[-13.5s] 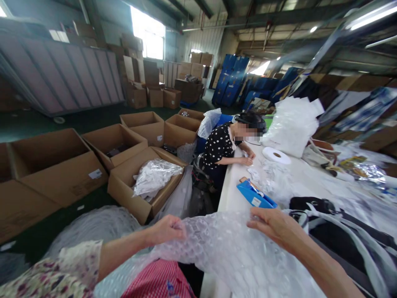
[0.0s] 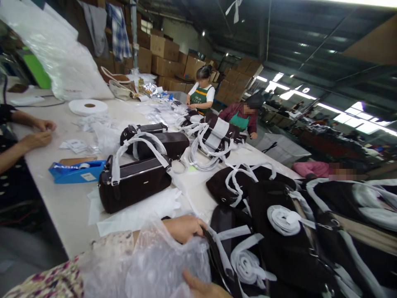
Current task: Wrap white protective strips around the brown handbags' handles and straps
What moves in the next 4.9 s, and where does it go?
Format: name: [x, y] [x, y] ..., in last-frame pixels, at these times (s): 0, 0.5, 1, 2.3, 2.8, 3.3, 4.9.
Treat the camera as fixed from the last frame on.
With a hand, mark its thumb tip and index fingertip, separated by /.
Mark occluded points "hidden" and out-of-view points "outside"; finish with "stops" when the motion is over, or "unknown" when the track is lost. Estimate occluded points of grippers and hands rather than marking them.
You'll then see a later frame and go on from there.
clear air-cushion wrap sheet: hidden [180, 264] [205, 260] [236, 243] [237, 242] [226, 245] [219, 239]
dark brown handbag with white-wrapped handles: [217, 252] [204, 242] [188, 255] [204, 256] [202, 253] [199, 253] [196, 248]

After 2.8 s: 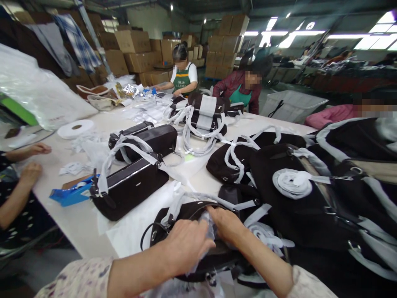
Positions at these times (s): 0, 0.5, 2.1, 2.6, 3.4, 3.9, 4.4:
clear air-cushion wrap sheet: [206, 232] [202, 235] [186, 233] [170, 234] [170, 234] [187, 231] [196, 240]
dark brown handbag with white-wrapped handles: [198, 242] [199, 241] [193, 238] [188, 243] [187, 236] [189, 238] [192, 244]
coiled white-wrapped shoulder strap: hidden hidden hidden [208, 236] [196, 240] [190, 242] [191, 249]
left hand: [211, 250]/[203, 239] [184, 235]/[187, 233] [190, 241]/[190, 243] [186, 248]/[193, 237] [179, 245]/[190, 230] [178, 244]/[185, 235] [187, 225]/[188, 226]
right hand: [221, 227]/[206, 209] [227, 233]/[209, 224] unknown

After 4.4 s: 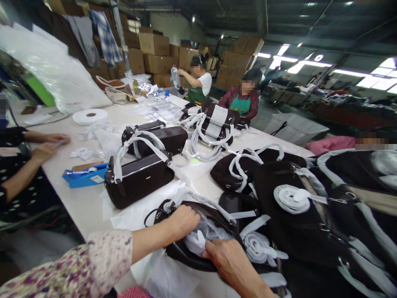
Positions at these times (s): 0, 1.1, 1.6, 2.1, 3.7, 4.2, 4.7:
clear air-cushion wrap sheet: [210, 229] [187, 265] stops
dark brown handbag with white-wrapped handles: [197, 238] [196, 232] [202, 237] [199, 244] [195, 254] [196, 247] [195, 257]
left hand: [193, 219]/[194, 221] [227, 236]/[228, 237] [204, 237]/[204, 238] [157, 225]/[157, 221] [175, 230]/[185, 222] [152, 236]/[154, 213] [184, 279]/[196, 268]
right hand: [207, 250]/[210, 256] [245, 241]/[240, 239] [243, 236]/[238, 230] [183, 230]/[176, 229] [195, 230]/[191, 234] unknown

